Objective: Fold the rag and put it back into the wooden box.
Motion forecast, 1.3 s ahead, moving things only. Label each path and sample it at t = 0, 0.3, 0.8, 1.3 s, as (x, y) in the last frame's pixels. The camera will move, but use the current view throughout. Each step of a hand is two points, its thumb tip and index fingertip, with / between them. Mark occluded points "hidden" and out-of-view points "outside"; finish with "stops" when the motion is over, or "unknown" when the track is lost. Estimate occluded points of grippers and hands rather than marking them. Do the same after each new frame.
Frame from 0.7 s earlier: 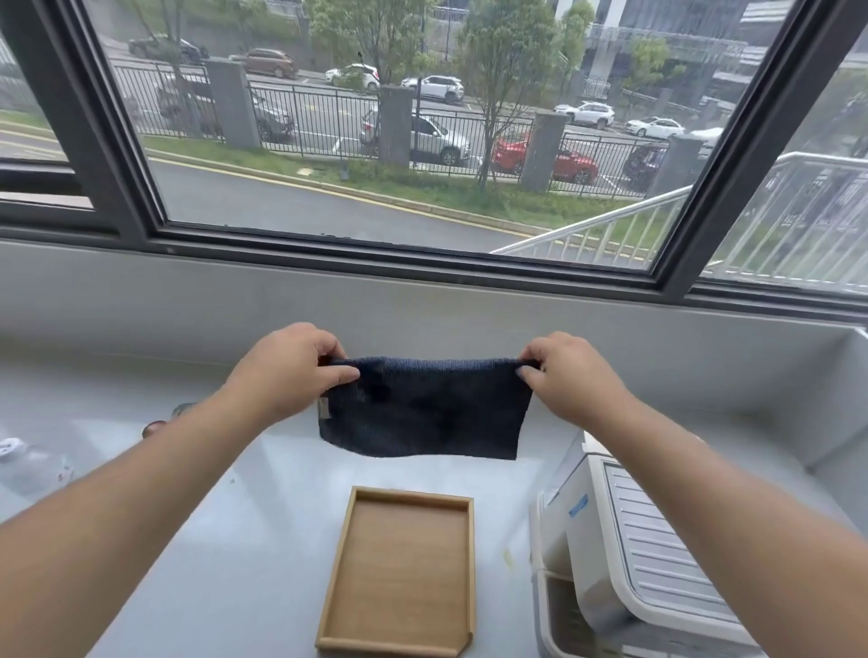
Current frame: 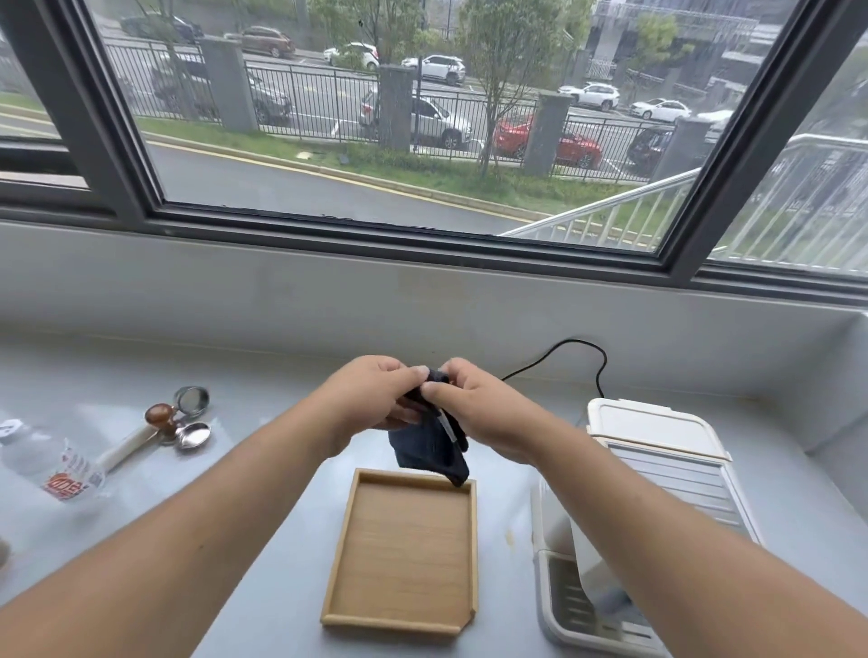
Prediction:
dark blue rag: (431, 431) (423, 416) (414, 463) (407, 537)
left hand: (427, 368)/(422, 394) (399, 370)/(372, 365) (380, 452)/(382, 456) (376, 530)/(355, 539)
right hand: (419, 390)/(431, 392) (444, 400)/(437, 379) (444, 461)/(442, 458) (433, 525)/(448, 531)

